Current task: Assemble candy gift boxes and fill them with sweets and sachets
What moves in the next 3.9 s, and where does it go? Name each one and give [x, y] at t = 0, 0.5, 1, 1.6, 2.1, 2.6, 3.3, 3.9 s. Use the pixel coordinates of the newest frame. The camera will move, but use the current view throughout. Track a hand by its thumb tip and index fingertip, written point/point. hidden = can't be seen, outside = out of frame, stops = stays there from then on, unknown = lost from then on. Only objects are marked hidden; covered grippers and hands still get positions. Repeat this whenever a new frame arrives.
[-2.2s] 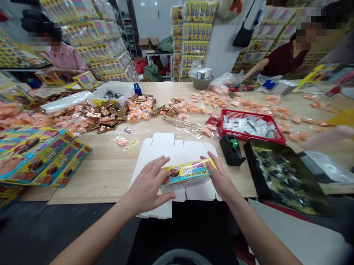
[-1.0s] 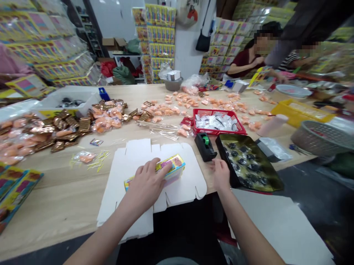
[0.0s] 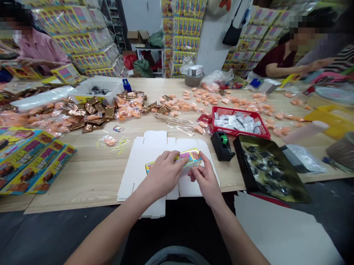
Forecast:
yellow and blue candy box: [174, 163] [176, 166] [175, 164] [176, 162] [174, 165] [172, 164] [170, 163] outside
piece of clear tape: hidden hidden hidden [225, 162] [171, 172] [167, 174] hidden hidden
left hand: [182, 167]/[189, 158] [192, 165]/[185, 158] [174, 176]/[174, 153] [167, 172]/[167, 156] [158, 179]/[165, 174] [160, 183]/[167, 170] [155, 179]/[152, 161] outside
right hand: [192, 167]/[199, 152] [192, 169]/[199, 156] [229, 147]/[231, 149] [229, 158]/[229, 159] [176, 172]/[177, 160] [166, 171]/[178, 156] [190, 184]/[195, 170] [157, 207]/[150, 200]

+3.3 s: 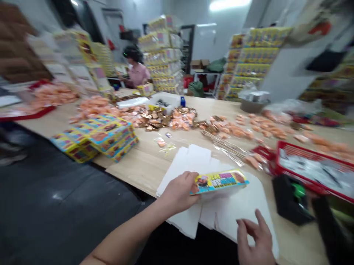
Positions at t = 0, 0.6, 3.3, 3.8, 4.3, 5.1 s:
yellow and blue candy box: [218, 183] [90, 129] [104, 125] stops
yellow and blue candy box: [227, 210] [227, 210] [244, 202] [235, 201] [233, 193] [241, 202]
left hand: [196, 191]/[198, 173] [102, 143]/[98, 127] [205, 158]/[205, 162] [206, 168]/[204, 165] [209, 164]/[207, 161] [204, 229]/[210, 206]
right hand: [233, 218]/[242, 206] [185, 221]/[180, 211] unknown

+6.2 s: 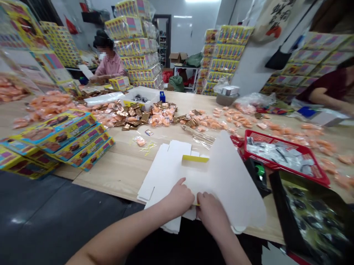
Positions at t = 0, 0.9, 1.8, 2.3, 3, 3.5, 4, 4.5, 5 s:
yellow and blue candy box: [205, 184] [177, 181] [189, 177] [183, 184] [195, 183] stops
wrapped wooden sticks: hidden hidden [203, 187] [198, 178] [198, 178] [198, 178] [198, 178] [198, 178] hidden
small black item in clear bag: hidden hidden hidden hidden [228, 215] [198, 197] stops
foil tray: hidden hidden hidden hidden hidden hidden outside [242, 230] [178, 185]
left hand: [190, 206]/[187, 203] [187, 218]/[189, 214] [185, 203]/[186, 193] [182, 206]/[191, 195] [229, 203]/[221, 191] [199, 192]/[198, 188] [199, 189]/[198, 183] [240, 261]/[247, 234] [187, 212]/[181, 199]
right hand: [201, 209]/[197, 206] [251, 174]/[248, 168] [218, 222]/[214, 217] [238, 200]/[233, 193] [243, 215]/[242, 198] outside outside [281, 241]/[267, 233] [211, 213]/[205, 203]

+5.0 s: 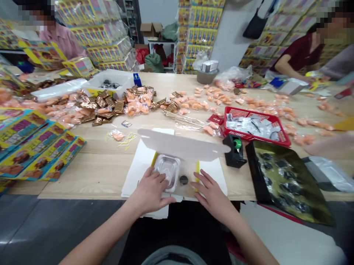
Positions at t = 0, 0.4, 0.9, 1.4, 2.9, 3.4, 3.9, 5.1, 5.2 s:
yellow and blue candy box: [177, 169] [177, 171] [175, 171] [174, 171] [174, 152] [174, 152] [178, 164] [178, 168] [178, 169]
foil tray: [166, 172] [162, 177] [159, 181] [156, 185] [174, 175] [174, 175] [174, 175] [169, 172] [168, 172]
silver sachet: hidden hidden hidden [249, 124] hidden hidden [189, 173] stops
brown sachet with wrapped orange sweet: hidden hidden hidden hidden hidden [115, 108] [118, 157] [169, 171] [170, 171]
right hand: [196, 193]/[190, 185] [247, 140]/[245, 140] [253, 126]/[250, 127] [248, 124]/[250, 126] unknown

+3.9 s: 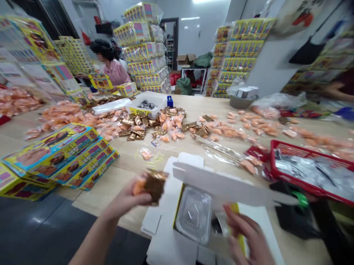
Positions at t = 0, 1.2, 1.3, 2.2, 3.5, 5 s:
yellow and blue candy box: [213, 210] [210, 212] [211, 214] [208, 219] [212, 210] [210, 223]
foil tray: [194, 213] [194, 207] [193, 207] [192, 217] [199, 216] [201, 228]
brown sachet with wrapped orange sweet: [150, 186] [200, 215] [201, 214] [199, 214] [202, 217] [201, 224]
wrapped orange sweet: [249, 166] [249, 166] [249, 166] [255, 158] [224, 213] [226, 244]
left hand: [156, 194]/[156, 184] [207, 239]/[211, 218] [212, 255]/[211, 220] [203, 247]/[207, 215] [196, 218]/[199, 198] [182, 206]/[187, 191]
right hand: [229, 236]/[227, 214] [252, 247]/[241, 234] [268, 245]/[257, 230] [264, 154]/[262, 145] [225, 214]/[217, 199] [247, 240]/[243, 216]

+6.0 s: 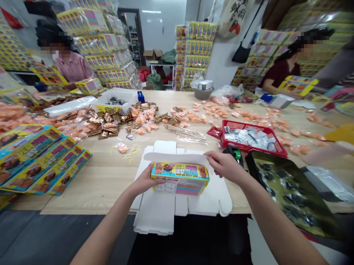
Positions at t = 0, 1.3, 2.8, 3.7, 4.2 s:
piece of clear tape: hidden hidden [245, 173] [203, 183] [209, 188]
left hand: [164, 181]/[162, 168] [152, 159]/[158, 157] [181, 181]/[204, 172] [190, 186]/[199, 183] [189, 186]/[198, 182]
right hand: [208, 159]/[203, 160] [201, 184]/[205, 170] [246, 168]/[246, 169] [207, 179]/[214, 168] [215, 184]/[219, 172]

